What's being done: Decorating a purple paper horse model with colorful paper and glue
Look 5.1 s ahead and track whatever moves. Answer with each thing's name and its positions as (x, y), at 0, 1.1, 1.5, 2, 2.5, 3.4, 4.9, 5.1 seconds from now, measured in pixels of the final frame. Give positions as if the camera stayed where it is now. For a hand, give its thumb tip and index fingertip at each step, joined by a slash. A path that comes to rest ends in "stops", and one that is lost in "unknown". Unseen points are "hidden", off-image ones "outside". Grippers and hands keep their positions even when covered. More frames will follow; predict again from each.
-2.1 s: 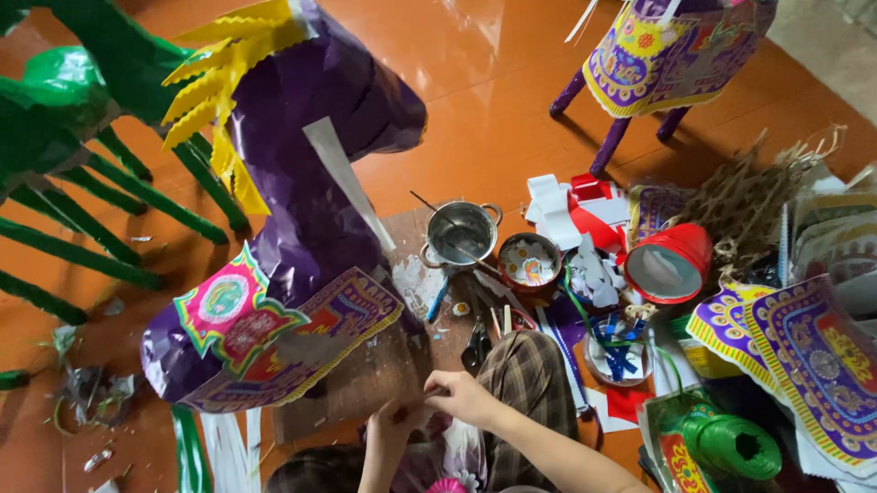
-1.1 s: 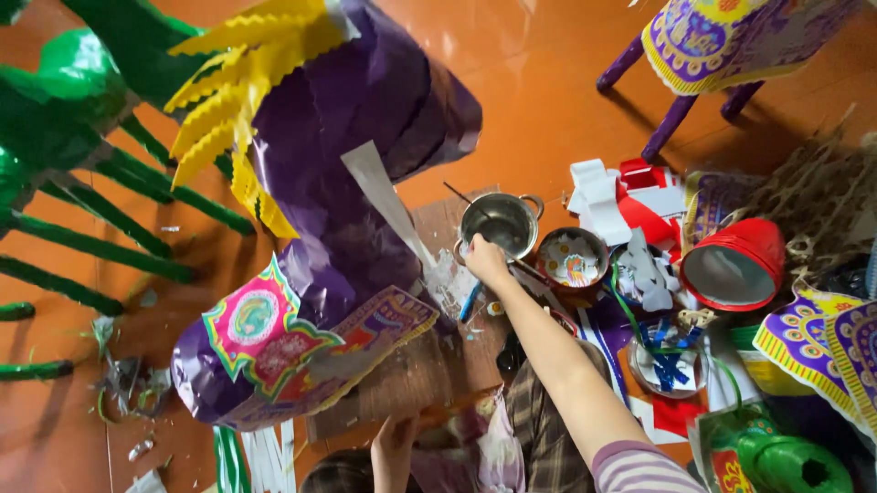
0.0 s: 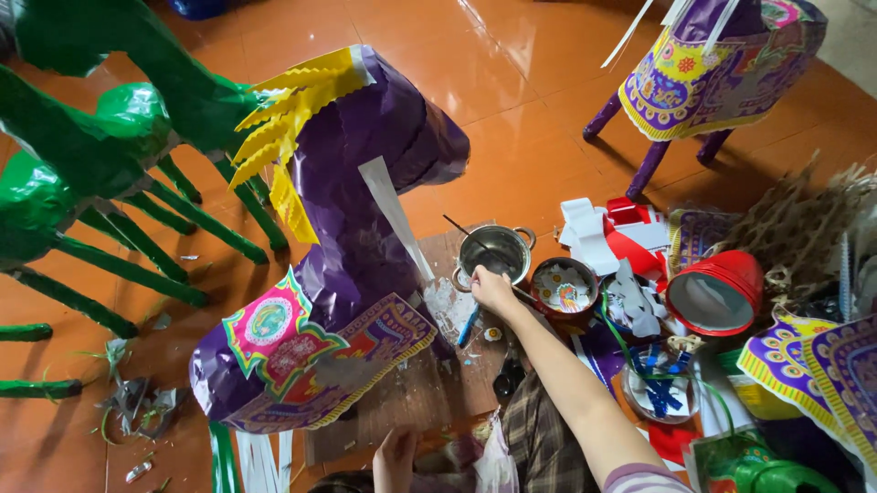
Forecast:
purple paper horse with yellow mane: (349, 246) (349, 246) (349, 246) (349, 246) (349, 246) (349, 246) (303, 295) (335, 245)
colorful paper eye cutout: hidden hidden (368, 182) (368, 181) (370, 174) (355, 168) (208, 312) (282, 205)
left hand: (413, 433)/(421, 433) (384, 238)/(360, 252) (371, 177)/(346, 174) (378, 181)/(264, 107) (365, 184)/(270, 105) (285, 247)/(199, 199) (423, 410)/(415, 414) (406, 401)/(393, 412)
right hand: (474, 283)/(476, 284) (474, 279)/(473, 249) (393, 188)/(420, 91) (383, 186)/(417, 77) (385, 192)/(417, 79) (482, 211)/(486, 178) (429, 292)/(420, 298) (421, 331)/(404, 304)

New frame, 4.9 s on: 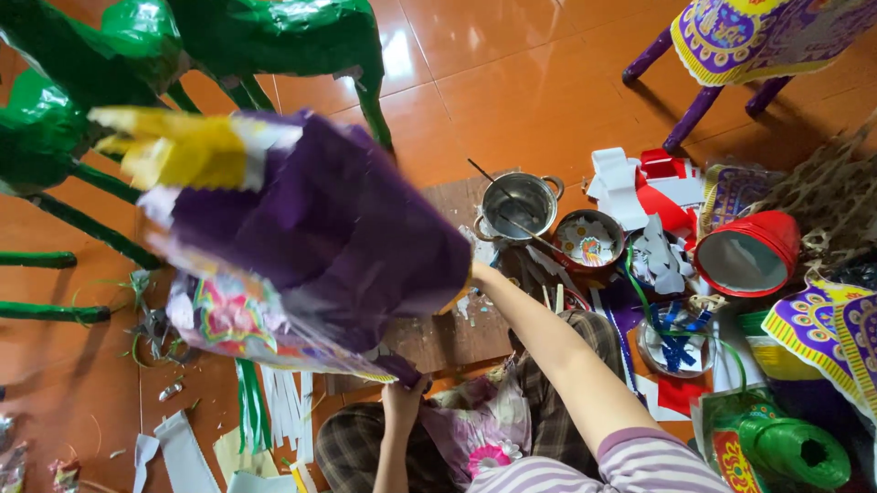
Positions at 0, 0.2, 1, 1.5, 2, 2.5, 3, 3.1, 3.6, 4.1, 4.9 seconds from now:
purple paper horse with yellow mane: (308, 253) (341, 204) (389, 201) (392, 208) stops
colorful paper eye cutout: (212, 266) (287, 158) hidden hidden hidden hidden hidden hidden hidden hidden hidden
purple and yellow patterned paper sheets: (833, 340) (833, 340) (833, 340) (833, 340) (833, 340) (833, 340) (833, 340) (833, 340) outside outside outside
left hand: (426, 375)/(418, 377) (410, 365)/(396, 375) (369, 322)/(352, 308) (368, 327)/(339, 310) (367, 356)/(363, 349) (372, 349)/(372, 344) (370, 347)/(369, 340) (369, 347)/(369, 341) (368, 365)/(372, 364) (375, 360)/(374, 357) (376, 358)/(376, 354)
right hand: (439, 258)/(429, 263) (428, 297)/(412, 268) (433, 287)/(430, 262) (437, 297)/(436, 259) (704, 363)/(710, 366) (755, 474)/(757, 479) (851, 433)/(854, 424) (851, 405)/(856, 399) (808, 343)/(813, 339) (841, 333)/(846, 327) outside

